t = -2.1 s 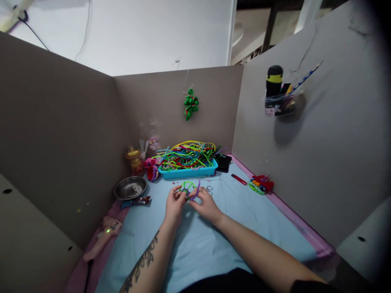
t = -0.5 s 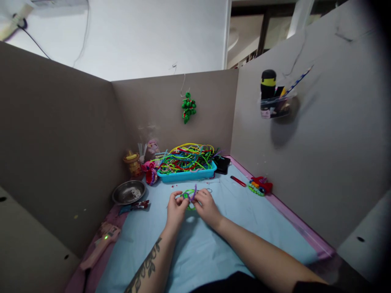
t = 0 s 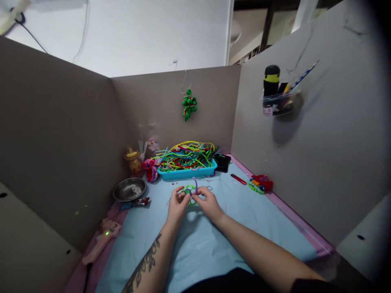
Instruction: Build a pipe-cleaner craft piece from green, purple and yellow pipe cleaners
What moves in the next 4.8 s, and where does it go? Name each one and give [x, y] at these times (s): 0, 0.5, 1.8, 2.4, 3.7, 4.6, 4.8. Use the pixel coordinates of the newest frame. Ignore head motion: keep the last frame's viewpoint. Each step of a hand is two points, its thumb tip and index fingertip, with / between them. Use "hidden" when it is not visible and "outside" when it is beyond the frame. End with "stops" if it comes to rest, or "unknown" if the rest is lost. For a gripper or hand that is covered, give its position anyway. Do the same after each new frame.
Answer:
right hand: [193, 195]/[195, 198] [194, 195]/[195, 198] [196, 193]/[197, 194] [193, 196]/[194, 198] [198, 186]/[197, 189] [194, 194]/[196, 196] [193, 195]/[195, 197]

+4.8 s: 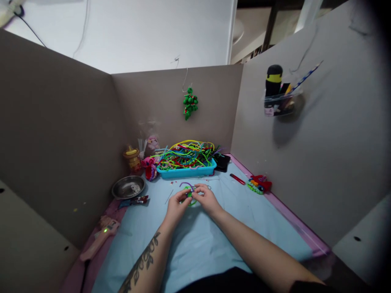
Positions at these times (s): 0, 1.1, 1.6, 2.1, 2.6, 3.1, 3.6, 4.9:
left hand: [192, 198]/[191, 190] [191, 197]/[189, 190] [189, 196]/[187, 188] [188, 194]/[185, 186] [186, 192]/[183, 185] [187, 192]/[183, 185] [186, 192]/[185, 186] [189, 195]/[188, 188]
right hand: [192, 194]/[194, 195] [198, 190]/[195, 189] [193, 198]/[190, 193] [192, 197]/[188, 193] [189, 198]/[190, 198] [193, 199]/[192, 203] [199, 193]/[196, 192] [193, 196]/[191, 196]

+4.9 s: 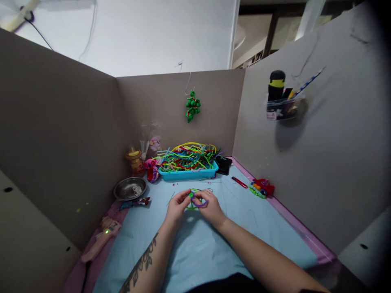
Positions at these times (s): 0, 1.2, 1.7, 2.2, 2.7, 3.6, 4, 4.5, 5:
green and purple pipe-cleaner wheel: [194, 199] [194, 200] [192, 197] [192, 196] [192, 195] [195, 202] [197, 188] [194, 191] [193, 192]
left hand: [192, 198]/[191, 190] [194, 199]/[192, 193] [194, 198]/[189, 192] [192, 197]/[187, 188] [191, 196]/[185, 189] [195, 201]/[190, 194] [192, 198]/[192, 199] [196, 201]/[196, 203] [193, 199]/[189, 187]
right hand: [195, 199]/[194, 199] [197, 192]/[198, 192] [194, 196]/[196, 199] [195, 196]/[195, 197] [196, 195]/[196, 195] [195, 198]/[198, 202] [202, 188]/[202, 191] [198, 190]/[198, 193] [198, 191]/[199, 196]

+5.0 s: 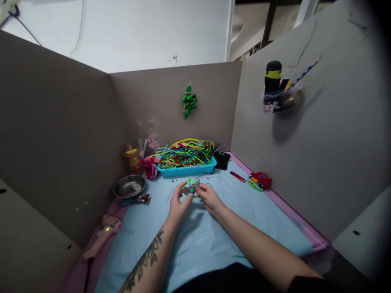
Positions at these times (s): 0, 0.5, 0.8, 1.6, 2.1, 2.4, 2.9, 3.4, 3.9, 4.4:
right hand: [196, 187]/[197, 191] [199, 188]/[198, 182] [200, 188]/[196, 186] [195, 194]/[193, 191] [191, 199]/[191, 183] [193, 194]/[195, 191] [189, 204]/[189, 201] [194, 192]/[193, 190] stops

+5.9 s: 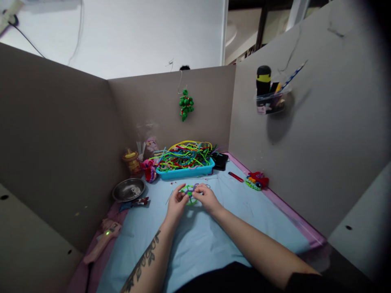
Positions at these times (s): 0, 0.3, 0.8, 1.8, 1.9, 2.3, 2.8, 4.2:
left hand: [190, 195]/[185, 185] [189, 195]/[186, 185] [192, 198]/[189, 189] [190, 197]/[182, 185] [190, 197]/[183, 185] [188, 195]/[182, 184] [190, 196]/[193, 193] [190, 194]/[183, 188]

